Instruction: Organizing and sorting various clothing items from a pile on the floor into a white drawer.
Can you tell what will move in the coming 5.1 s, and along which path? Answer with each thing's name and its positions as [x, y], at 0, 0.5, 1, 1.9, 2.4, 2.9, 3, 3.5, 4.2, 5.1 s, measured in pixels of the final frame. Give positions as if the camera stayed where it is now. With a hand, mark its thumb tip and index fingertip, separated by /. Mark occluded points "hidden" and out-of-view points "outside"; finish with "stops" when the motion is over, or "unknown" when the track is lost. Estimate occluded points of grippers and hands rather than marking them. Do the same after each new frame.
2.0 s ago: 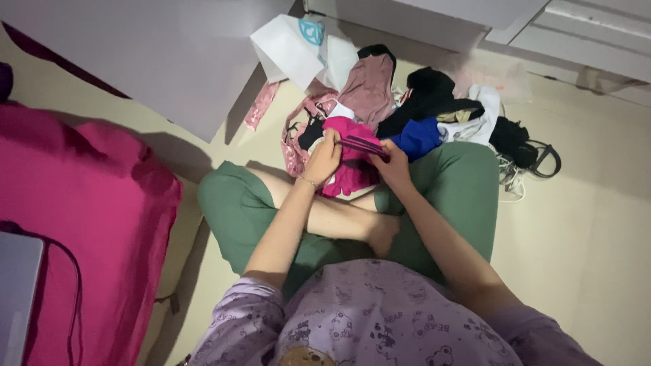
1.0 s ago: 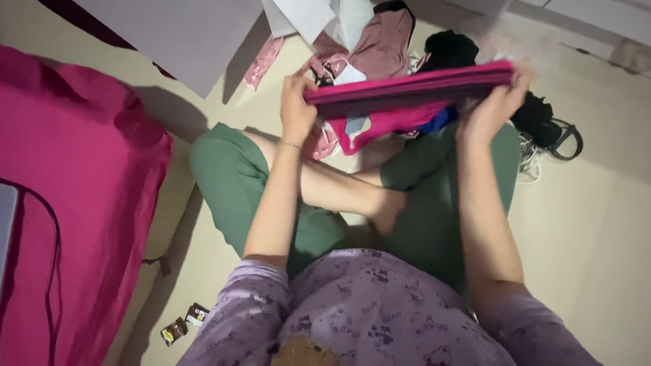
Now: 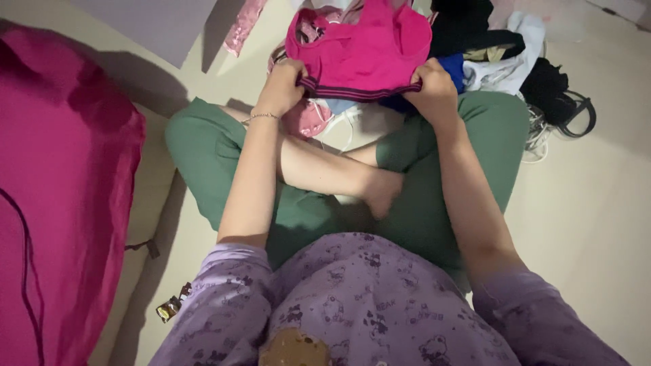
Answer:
hot pink sports bra: [358, 53] [358, 51] [384, 43] [489, 77] [466, 61] [434, 47] [414, 47] [357, 83] [347, 105] [355, 88]
left hand: [295, 87]/[300, 82] [294, 83]/[303, 72] [277, 47]/[281, 32] [309, 84]/[327, 87] [429, 135]/[424, 79] [284, 2]/[276, 9] outside/[240, 20] [286, 33]/[279, 56] [300, 47]/[302, 53] [334, 79]/[340, 75]
right hand: [409, 92]/[418, 87] [410, 82]/[404, 82] [486, 49]/[486, 28] [618, 21]/[621, 13] [528, 19]/outside [605, 3]/[616, 14] [595, 1]/[599, 26] [439, 50]/[445, 64] [453, 87]/[445, 85] [373, 57]/[373, 48]

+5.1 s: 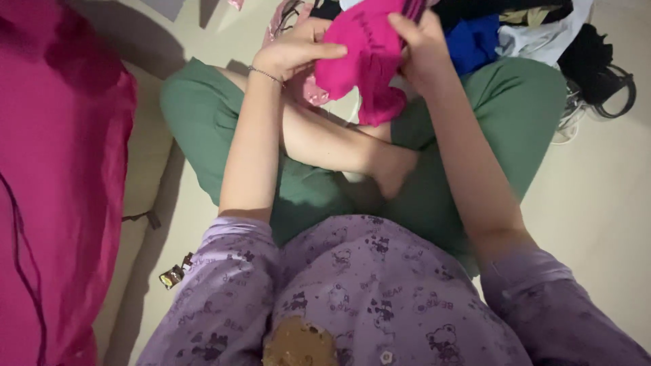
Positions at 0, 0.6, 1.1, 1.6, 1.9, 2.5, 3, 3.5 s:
hot pink sports bra: [366, 56] [340, 56] [349, 59] [349, 56] [351, 56] [385, 49] [381, 44] [371, 39]
left hand: [343, 44]/[350, 40] [325, 11]/[322, 1] [349, 42]/[332, 22] [335, 21]/outside [319, 13]/[315, 0] [351, 10]/[360, 51] [362, 30]/[374, 12] [353, 19]/outside
right hand: [389, 19]/[390, 8] [387, 44]/[379, 35] [393, 43]/[390, 54] [392, 43]/[386, 53] [397, 41]/[398, 57] [437, 39]/outside [428, 25]/[413, 14] [410, 42]/[407, 14]

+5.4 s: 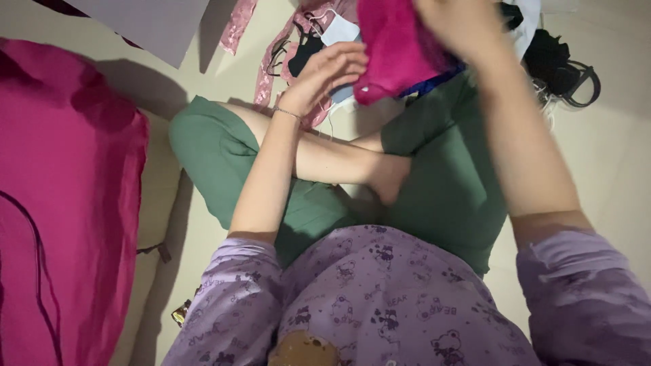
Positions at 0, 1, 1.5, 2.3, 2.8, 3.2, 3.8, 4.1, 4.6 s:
hot pink sports bra: [399, 51] [338, 68] [339, 74] [335, 40] [392, 51] [386, 56] [391, 50] [371, 68] [384, 60]
left hand: [348, 61]/[363, 48] [337, 52]/[345, 44] [335, 44]/[346, 54] [297, 49]/[300, 41] [319, 38]/[324, 18] [339, 58]/[344, 56] [325, 47]/[337, 51] [323, 43]/[332, 33] [335, 45]/[343, 51]
right hand: outside/[416, 9] [352, 71]/[342, 19] [337, 92]/[332, 31] [390, 37]/[357, 21] [455, 18]/[433, 5] [430, 25]/[435, 3] outside [468, 2]/[433, 6] [417, 42]/[412, 39]

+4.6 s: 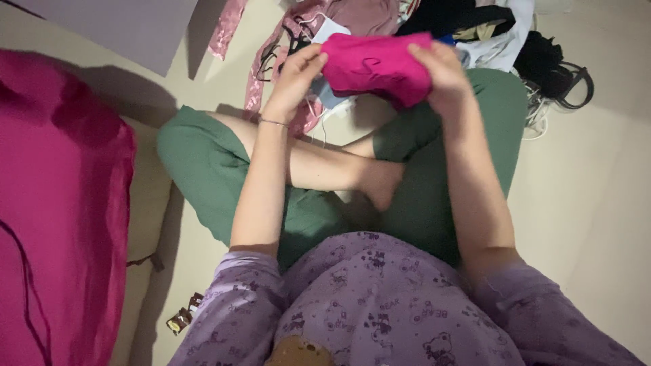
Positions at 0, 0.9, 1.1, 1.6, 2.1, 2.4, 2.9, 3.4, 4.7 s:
hot pink sports bra: [376, 67] [489, 99] [481, 103] [474, 112] [474, 111] [466, 123] [459, 112] [452, 96] outside
left hand: [325, 53]/[334, 59] [436, 113]/[435, 105] [431, 114]/[421, 122] [416, 114]/[403, 128] [469, 76]/[480, 73] [503, 67]/[494, 60] [456, 78]/[439, 78] [406, 95]/[401, 90] outside
right hand: [410, 48]/[405, 45] [520, 110]/[519, 108] [513, 105]/[516, 107] [508, 101]/[518, 79] [502, 99]/[506, 93] [501, 97]/[505, 88] [480, 103]/[506, 97] [483, 87]/[488, 90] outside

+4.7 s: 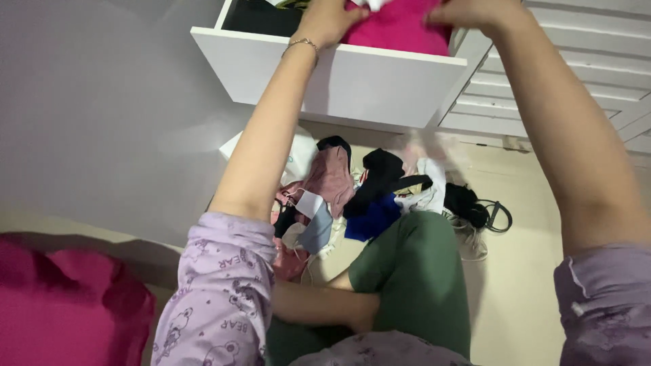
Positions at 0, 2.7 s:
hot pink sports bra: [399, 28] [367, 48]
right hand: [423, 32]/[427, 29] [371, 40]/[394, 56]

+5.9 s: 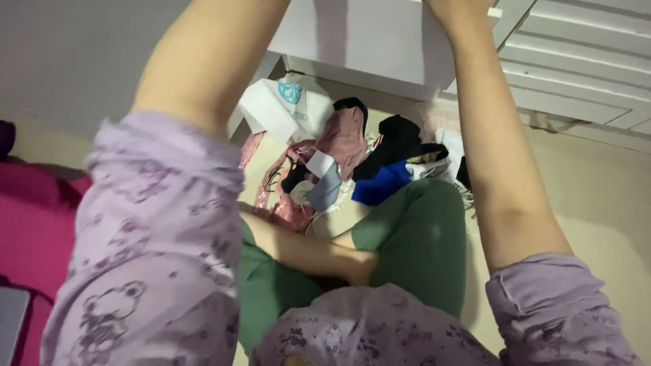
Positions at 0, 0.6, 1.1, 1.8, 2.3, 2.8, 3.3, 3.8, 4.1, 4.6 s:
folded black garment: hidden hidden [218, 198] [234, 197] stops
cream face mask: [302, 191] [302, 191] [302, 191] [306, 183] [308, 190] [289, 169] [294, 180] [297, 212] [304, 217] [304, 217]
blue and white face mask: [323, 181] [323, 181] [323, 181] [323, 175] [322, 172] [324, 178] [325, 189] [322, 221] stops
dusty pink garment: [343, 140] [343, 140] [343, 140] [343, 140] [343, 140] [343, 140] [343, 140] [333, 155] [330, 157] [364, 172]

